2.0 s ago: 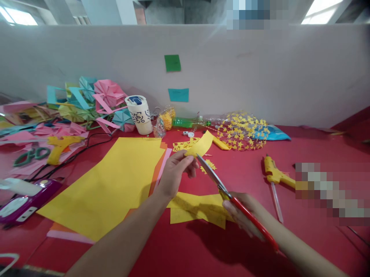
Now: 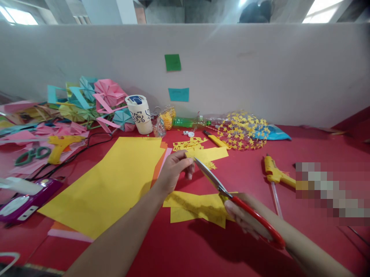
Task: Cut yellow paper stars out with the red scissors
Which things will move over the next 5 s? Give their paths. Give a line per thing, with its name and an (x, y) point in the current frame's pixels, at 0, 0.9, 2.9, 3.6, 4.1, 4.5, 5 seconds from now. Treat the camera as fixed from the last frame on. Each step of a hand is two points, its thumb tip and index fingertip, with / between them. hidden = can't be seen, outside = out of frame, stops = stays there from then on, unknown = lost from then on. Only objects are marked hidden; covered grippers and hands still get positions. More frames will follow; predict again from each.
narrow yellow paper strip: (209, 154) (208, 155) (199, 152) (215, 152) (216, 175) (211, 177) (211, 175)
left hand: (193, 159)/(192, 165) (192, 160)/(192, 165) (196, 162)/(198, 171) (191, 156)/(190, 165) (192, 156)/(192, 161) (192, 156)/(191, 164) (193, 158)/(193, 165)

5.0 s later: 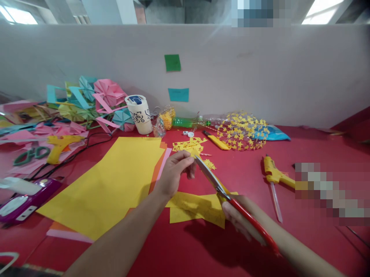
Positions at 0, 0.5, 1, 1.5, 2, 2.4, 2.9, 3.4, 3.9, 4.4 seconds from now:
narrow yellow paper strip: (210, 175) (208, 176) (205, 180) (213, 160) (211, 157) (207, 154) (209, 155) (213, 167) (210, 183) (198, 170)

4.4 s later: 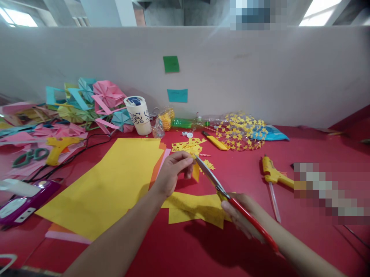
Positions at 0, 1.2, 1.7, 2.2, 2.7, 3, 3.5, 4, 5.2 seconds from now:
narrow yellow paper strip: (196, 171) (192, 166) (192, 164) (192, 162) (190, 166) (192, 169) (191, 169) (202, 176) (198, 184)
left hand: (193, 159)/(193, 163) (191, 160)/(190, 165) (190, 162)/(188, 166) (190, 161)/(187, 167) (189, 160)/(188, 169) (189, 161)/(187, 170) (188, 161)/(187, 169) (190, 161)/(191, 170) (190, 162)/(188, 173)
right hand: (218, 202)/(234, 215) (218, 202)/(235, 220) (219, 204)/(236, 220) (217, 203)/(235, 217) (218, 205)/(233, 218) (219, 208)/(237, 219) (218, 206)/(235, 220) (218, 206)/(229, 224) (218, 203)/(233, 218)

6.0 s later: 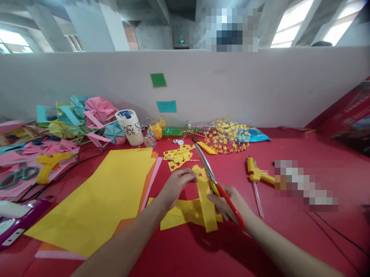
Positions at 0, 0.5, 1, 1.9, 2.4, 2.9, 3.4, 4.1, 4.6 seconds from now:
red-handled scissors: (218, 183) (222, 175) (222, 178) (211, 195) (210, 196) stops
narrow yellow paper strip: (203, 191) (213, 192) (210, 193) (182, 181) (184, 184) stops
left hand: (195, 174)/(196, 179) (196, 175)/(190, 180) (208, 180)/(204, 187) (178, 168)/(176, 176) (179, 169)/(181, 171) (179, 169)/(183, 167) (179, 170)/(183, 168) (180, 170)/(183, 172) (179, 169)/(179, 176)

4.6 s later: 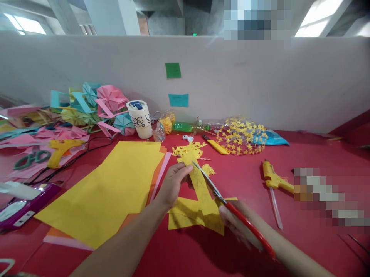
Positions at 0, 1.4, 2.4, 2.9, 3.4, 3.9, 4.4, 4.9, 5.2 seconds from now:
narrow yellow paper strip: (200, 186) (212, 177) (213, 175) (215, 178) (212, 183) (191, 183) (188, 161) (181, 180) (180, 180)
left hand: (193, 166)/(193, 174) (193, 167)/(194, 179) (194, 168)/(195, 179) (195, 169)/(196, 180) (193, 168)/(196, 177) (190, 164)/(190, 166) (191, 162)/(192, 169) (190, 164)/(190, 171) (189, 164)/(189, 173)
right hand: (214, 207)/(229, 220) (216, 208)/(225, 224) (210, 217)/(223, 227) (211, 212)/(225, 224) unknown

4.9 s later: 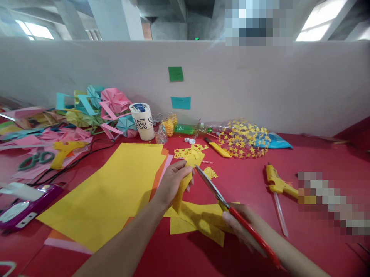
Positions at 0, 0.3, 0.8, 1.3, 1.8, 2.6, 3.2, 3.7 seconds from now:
narrow yellow paper strip: (183, 183) (182, 183) (181, 184) (179, 186) (177, 186) (182, 184) (199, 191) (202, 192)
left hand: (192, 167)/(193, 174) (191, 167)/(192, 176) (191, 169)/(192, 177) (190, 169)/(190, 178) (190, 170)/(189, 177) (190, 167)/(189, 179) (196, 171)/(193, 185) (197, 173)/(195, 185)
right hand: (217, 214)/(233, 226) (217, 216)/(234, 228) (220, 216)/(236, 230) (219, 213)/(235, 234) (219, 213)/(237, 231) (221, 214)/(238, 231) (217, 218)/(228, 232) (216, 214)/(229, 232)

